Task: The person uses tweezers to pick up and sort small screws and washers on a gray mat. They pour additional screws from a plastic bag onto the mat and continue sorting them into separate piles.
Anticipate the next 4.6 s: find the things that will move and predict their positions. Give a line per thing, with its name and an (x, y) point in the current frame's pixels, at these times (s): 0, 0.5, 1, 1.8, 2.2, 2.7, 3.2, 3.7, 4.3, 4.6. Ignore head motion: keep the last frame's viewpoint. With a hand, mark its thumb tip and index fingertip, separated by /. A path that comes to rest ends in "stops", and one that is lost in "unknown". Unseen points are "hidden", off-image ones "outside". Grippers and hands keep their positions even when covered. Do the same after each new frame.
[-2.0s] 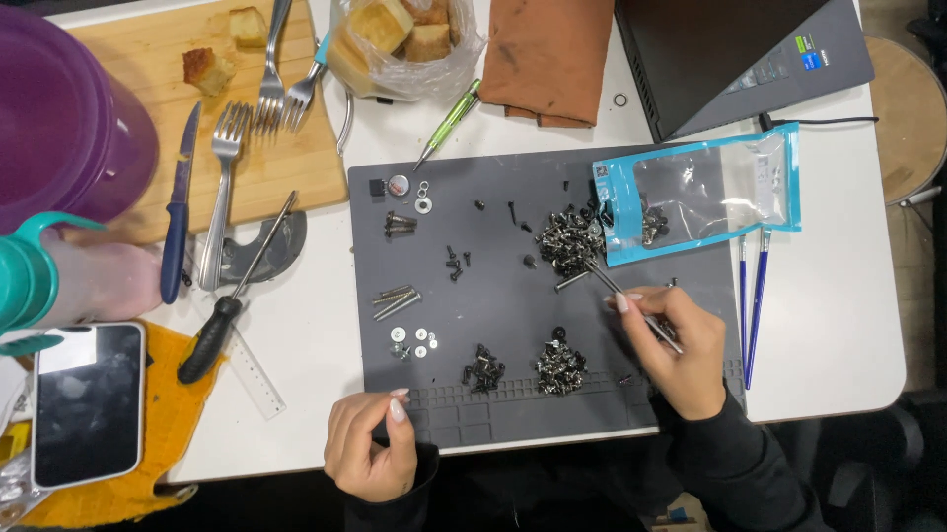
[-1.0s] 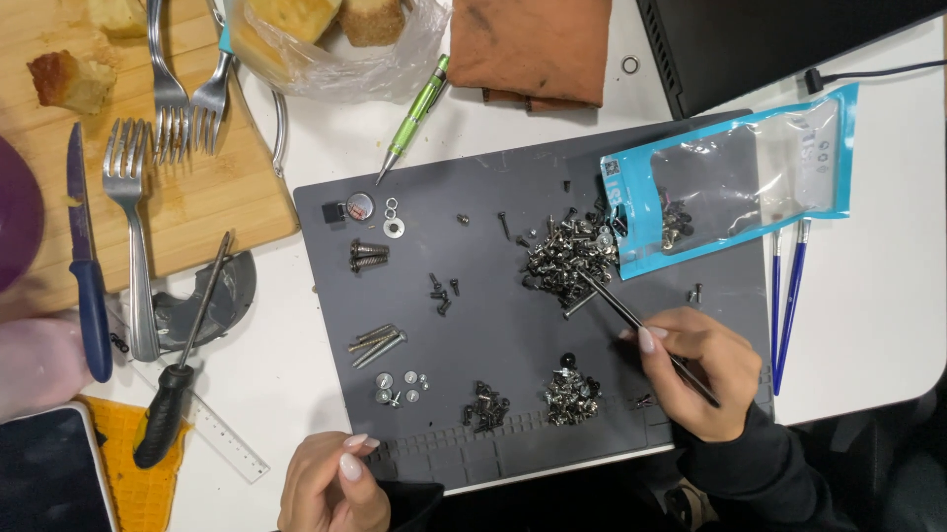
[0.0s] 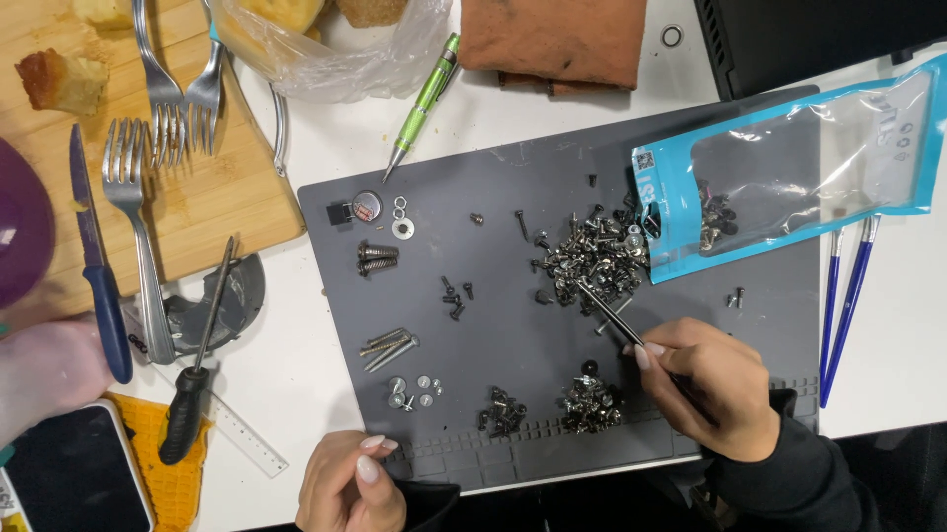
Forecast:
metal tweezers: (642, 346) (642, 349) (627, 349) (666, 373) (654, 374) (672, 365) (668, 360) (682, 377) (655, 372) (660, 369)
left hand: (364, 457)/(379, 442) (368, 454)/(382, 439) (372, 448)/(384, 439) (377, 443)/(388, 438) (379, 443)/(388, 438) (381, 440)/(392, 435) stops
right hand: (643, 352)/(669, 377) (642, 362)/(668, 377) (627, 372)/(648, 377) (657, 375)/(675, 395) (649, 383)/(664, 400) (671, 368)/(683, 384) (664, 363)/(678, 375) (668, 368)/(691, 390) (647, 374)/(660, 391) (653, 371)/(668, 379)

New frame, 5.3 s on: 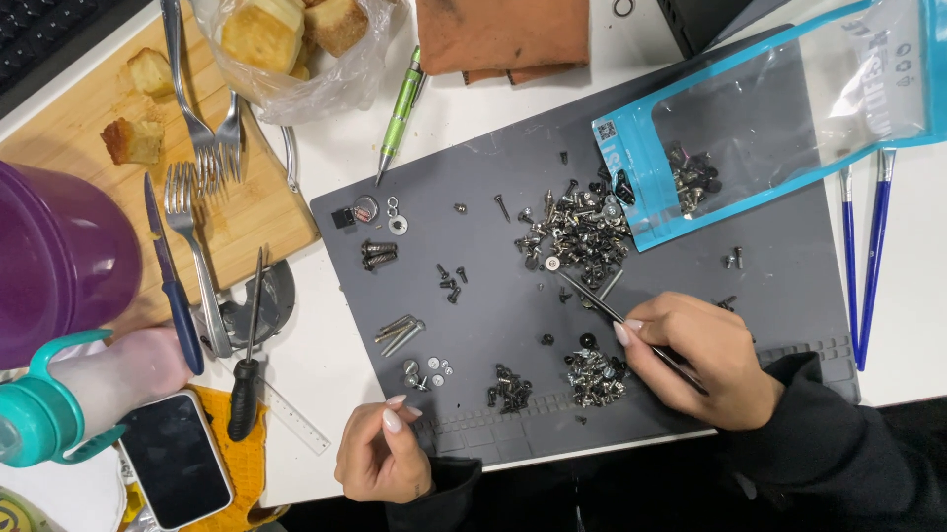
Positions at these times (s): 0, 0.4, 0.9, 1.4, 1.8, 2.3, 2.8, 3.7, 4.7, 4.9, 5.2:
metal tweezers: (630, 330) (636, 319) (655, 297) (652, 329) (688, 372) (683, 353) (686, 350) (670, 337) (680, 337) stops
silver washer: (552, 265) hidden hidden hidden (587, 320) (585, 348) stops
left hand: (387, 409)/(399, 406) (387, 410)/(399, 408) (388, 409)/(400, 407) (526, 428)/(519, 430) (554, 385)/(552, 382) (539, 316)/(533, 319) (566, 274)/(561, 266) (562, 267)/(575, 251) (583, 265)/(596, 243) stops
right hand: (623, 334)/(641, 349) (629, 325)/(654, 340) (651, 288)/(671, 320) (647, 324)/(673, 352) (674, 375)/(686, 380) (674, 363)/(684, 362) (676, 360)/(684, 356) (659, 347)/(645, 341) (674, 348)/(664, 345) stops

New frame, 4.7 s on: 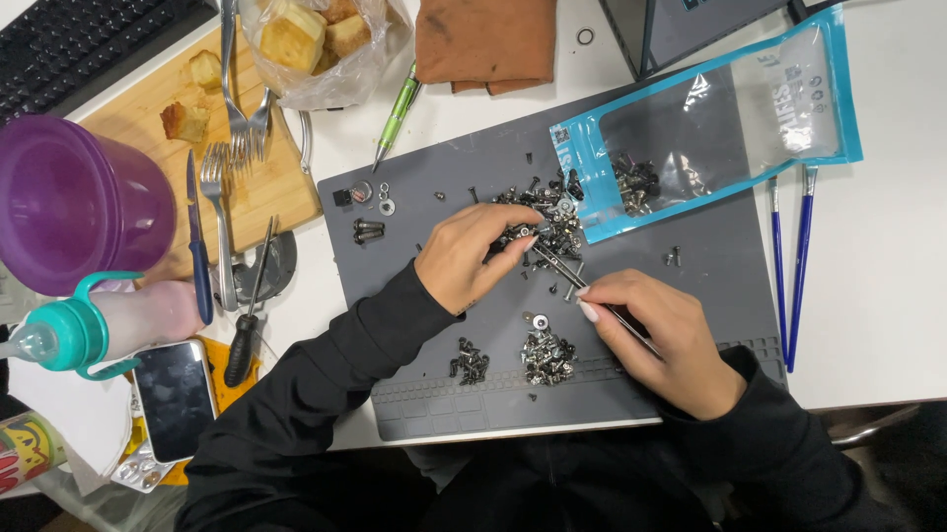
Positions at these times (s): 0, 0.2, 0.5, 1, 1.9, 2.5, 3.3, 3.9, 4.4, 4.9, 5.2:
metal tweezers: (596, 297) (596, 296) (594, 295) (598, 296) (610, 292) (607, 299) (600, 302) (603, 301) (613, 289) (628, 267) (625, 262)
left hand: (529, 238)/(539, 218) (525, 236)/(541, 212) (526, 240)/(542, 217) (515, 224)/(547, 214) (538, 227)/(541, 213) (522, 236)/(540, 220) (527, 236)/(541, 214) (538, 245)/(536, 239) (548, 265)/(563, 260) (589, 289)/(602, 274) (584, 271)/(599, 256)
right hand: (592, 307)/(582, 303) (592, 304)/(582, 300) (590, 304)/(580, 302) (594, 302)/(583, 295) (601, 291)/(593, 287) (596, 297)/(586, 295) (594, 303)/(584, 303) (595, 297)/(588, 298) (584, 300)/(580, 287) (583, 296)/(598, 287) (584, 280)/(590, 268)

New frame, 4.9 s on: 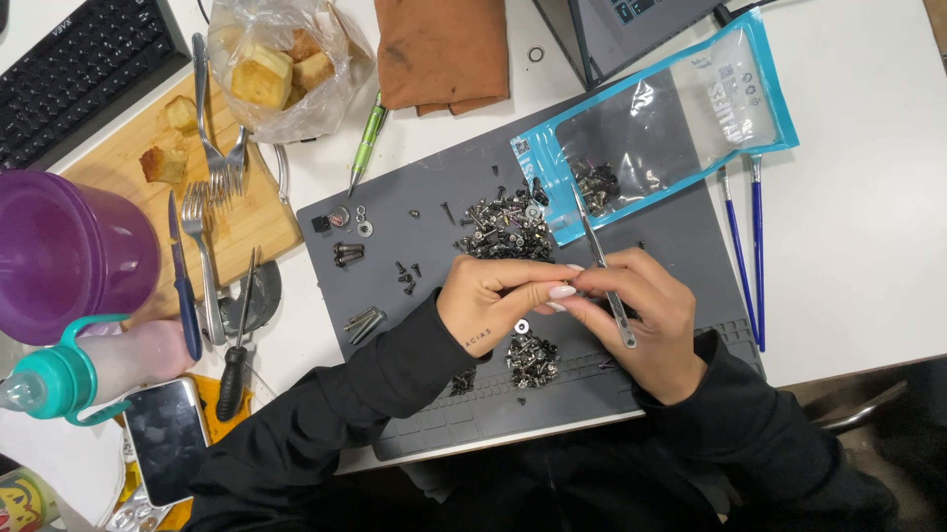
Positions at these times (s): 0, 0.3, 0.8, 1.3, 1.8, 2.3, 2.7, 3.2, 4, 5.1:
metal tweezers: (601, 263) (597, 259) (595, 255) (587, 256) (582, 258) (586, 262) (581, 276) (580, 268) (605, 257) (743, 363)
small square black component: hidden hidden (544, 268) (539, 277) (547, 280) (543, 277) (540, 293) (545, 287) hidden (377, 405)
left hand: (565, 287)/(576, 272) (559, 271)/(572, 255) (530, 263)/(536, 243) (537, 281)/(538, 244) (533, 275)/(527, 273) (504, 243)/(493, 242) (531, 283)/(544, 261) (543, 305)/(534, 282) (504, 239)/(514, 226) (369, 432)/(355, 425)
right hand: (561, 295)/(574, 284) (561, 280)/(565, 267) (558, 270)/(562, 268) (561, 276)/(558, 275) (561, 277)/(558, 280) (569, 273)/(560, 284) (572, 288)/(552, 300) (553, 294)/(547, 290) (567, 281)/(575, 278) (743, 372)/(727, 354)

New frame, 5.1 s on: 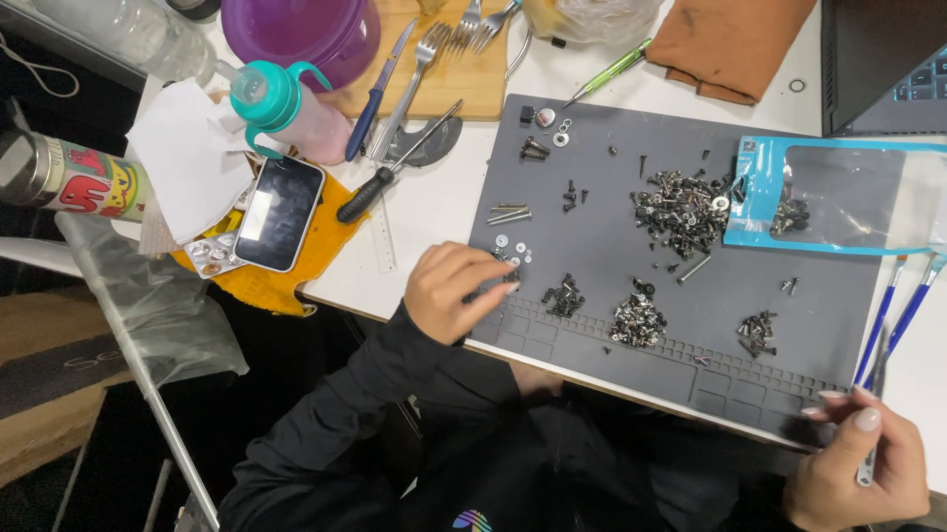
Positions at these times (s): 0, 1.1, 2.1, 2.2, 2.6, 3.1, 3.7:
metal tweezers: (876, 402) (903, 383) (774, 261) (764, 247) (739, 247) (733, 243) (770, 242)
small square black component: (511, 275) (503, 130) stops
left hand: (514, 283)/(512, 268) (503, 135)/(501, 120) (420, 261)/(437, 288) (419, 258)/(436, 289) (419, 251)/(440, 285) (412, 263)/(434, 293) (406, 244)/(426, 275)
right hand: (877, 407)/(858, 392) (898, 389)/(893, 381) (780, 255)/(768, 270) (776, 245)/(760, 251) (751, 248)/(738, 255) (738, 242)/(728, 259) (809, 222)/(796, 241)

